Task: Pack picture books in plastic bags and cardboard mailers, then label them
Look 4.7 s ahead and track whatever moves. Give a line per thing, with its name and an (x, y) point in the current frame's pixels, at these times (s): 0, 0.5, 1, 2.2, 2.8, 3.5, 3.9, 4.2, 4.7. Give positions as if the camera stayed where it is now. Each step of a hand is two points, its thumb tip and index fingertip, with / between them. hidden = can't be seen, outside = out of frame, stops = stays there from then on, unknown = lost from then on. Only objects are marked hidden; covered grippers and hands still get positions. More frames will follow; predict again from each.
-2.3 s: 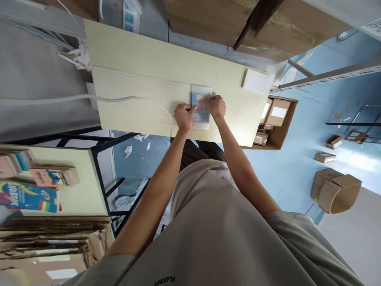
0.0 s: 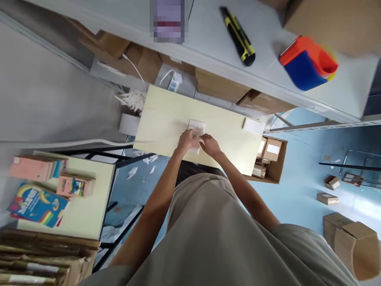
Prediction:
yellow and black utility knife: (239, 37) (239, 37) (238, 32) hidden (190, 130) (187, 140) (185, 154) (183, 166) (221, 122)
left hand: (196, 135)/(198, 133) (249, 82)/(249, 84) (229, 62)/(236, 60) (180, 133)/(187, 124) (181, 135)/(189, 124) (185, 135)/(190, 124) (185, 136)/(189, 124) (186, 138)/(189, 124) (202, 118)/(208, 106)
right hand: (201, 143)/(198, 138) (246, 92)/(240, 93) (239, 35)/(237, 34) unknown

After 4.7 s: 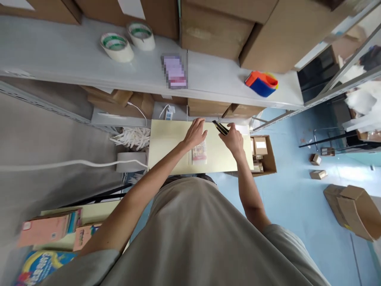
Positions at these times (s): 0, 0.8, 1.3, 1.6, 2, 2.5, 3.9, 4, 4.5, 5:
small picture book in translucent wrap: (199, 152) (199, 152) (199, 147) (206, 145) (214, 132) (212, 121) (195, 139) (193, 142) (174, 139) (159, 130)
yellow and black utility knife: (221, 129) (219, 73) (223, 77) stops
left hand: (205, 131)/(207, 121) (201, 111)/(202, 102) (197, 157)/(193, 148) (207, 157)/(205, 152) (206, 137)/(203, 138) (205, 129)/(203, 135) (193, 142)/(189, 137) (196, 148)/(195, 143) (171, 144)/(171, 146) (161, 141)/(160, 134)
right hand: (221, 135)/(227, 127) (223, 82)/(223, 76) (200, 152)/(202, 152) (209, 151)/(209, 150) (216, 138)/(216, 137) (216, 129)/(216, 123) (198, 134)/(205, 144) (193, 139)/(198, 148) (184, 143)/(186, 140) (163, 136)/(168, 136)

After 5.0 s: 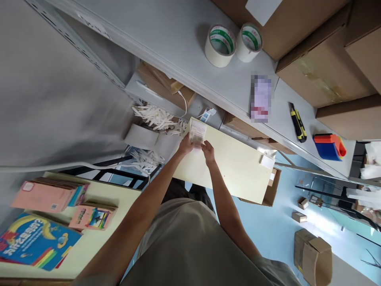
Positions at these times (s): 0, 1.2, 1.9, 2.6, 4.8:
small cardboard mailer box with white labels: hidden outside outside outside (263, 226)
left hand: (194, 144)/(194, 135) outside/(112, 279) outside outside (218, 184)/(217, 178)
right hand: (199, 142)/(201, 141) (152, 265)/(159, 252) outside outside (270, 211)/(269, 199)

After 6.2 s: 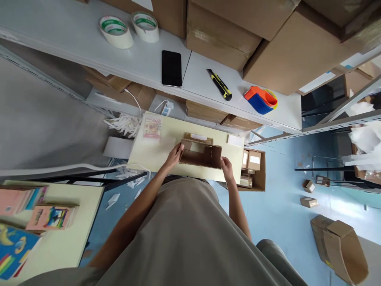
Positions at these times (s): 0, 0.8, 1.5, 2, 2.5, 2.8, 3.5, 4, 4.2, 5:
small cardboard mailer box with white labels: (201, 153) (198, 150) (198, 149) (200, 149) (200, 148) (196, 146) stops
orange and blue tape dispenser: (261, 99) (261, 99) (261, 99) (261, 99) (261, 99) (261, 99) (261, 99) (261, 99) (261, 99) (240, 118)
left hand: (184, 144)/(186, 143) (183, 143)/(178, 152) (186, 154)/(178, 151) (188, 163)/(186, 134) (183, 148)/(189, 143) (177, 103)/(182, 98) (167, 82)/(167, 74) (170, 65)/(168, 57) (208, 86)/(208, 77) (227, 129)/(227, 127)
right hand: (221, 157)/(219, 159) (216, 152)/(213, 152) (214, 152)/(215, 153) (210, 160)/(219, 141) (213, 153)/(215, 150) (196, 111)/(197, 105) (179, 73)/(182, 63) (179, 65)/(180, 57) (225, 79)/(228, 68) (235, 127)/(235, 125)

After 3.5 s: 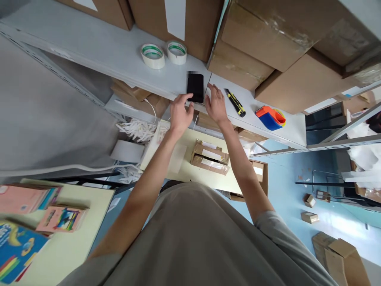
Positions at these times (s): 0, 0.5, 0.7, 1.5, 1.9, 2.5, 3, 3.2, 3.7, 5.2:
orange and blue tape dispenser: (270, 118) (270, 118) (270, 118) (254, 133) (219, 147) (200, 161) (213, 166) (221, 161) (201, 151) (228, 166)
left hand: (194, 99)/(194, 92) (198, 86)/(196, 79) (227, 104)/(227, 96) (242, 142)/(241, 141) (213, 159)/(213, 157) (190, 148)/(190, 151) (188, 153)/(188, 157) (188, 152)/(188, 156) (194, 153)/(194, 154) (206, 159)/(203, 154)
right hand: (202, 92)/(205, 83) (203, 85)/(204, 78) (242, 99)/(245, 90) (249, 141)/(248, 139) (212, 155)/(215, 152) (197, 171)/(205, 165) (206, 171)/(219, 171) (212, 165)/(228, 167) (191, 154)/(210, 157) (221, 167)/(229, 167)

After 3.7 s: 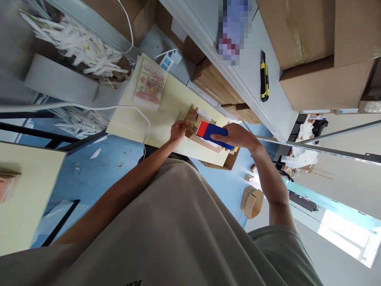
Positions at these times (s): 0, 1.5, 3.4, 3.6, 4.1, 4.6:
orange and blue tape dispenser: (214, 134) (224, 146) (226, 155) (228, 155) (270, 139) (277, 107)
left hand: (189, 123)/(188, 125) (202, 135)/(199, 127) (195, 131)/(192, 131) (194, 131)/(189, 128) (269, 147)/(274, 141) (265, 134)/(273, 126)
right hand: (205, 137)/(224, 143) (216, 147)/(222, 147) (223, 154)/(222, 154) (225, 155)/(226, 156) (265, 144)/(264, 140) (274, 111)/(279, 100)

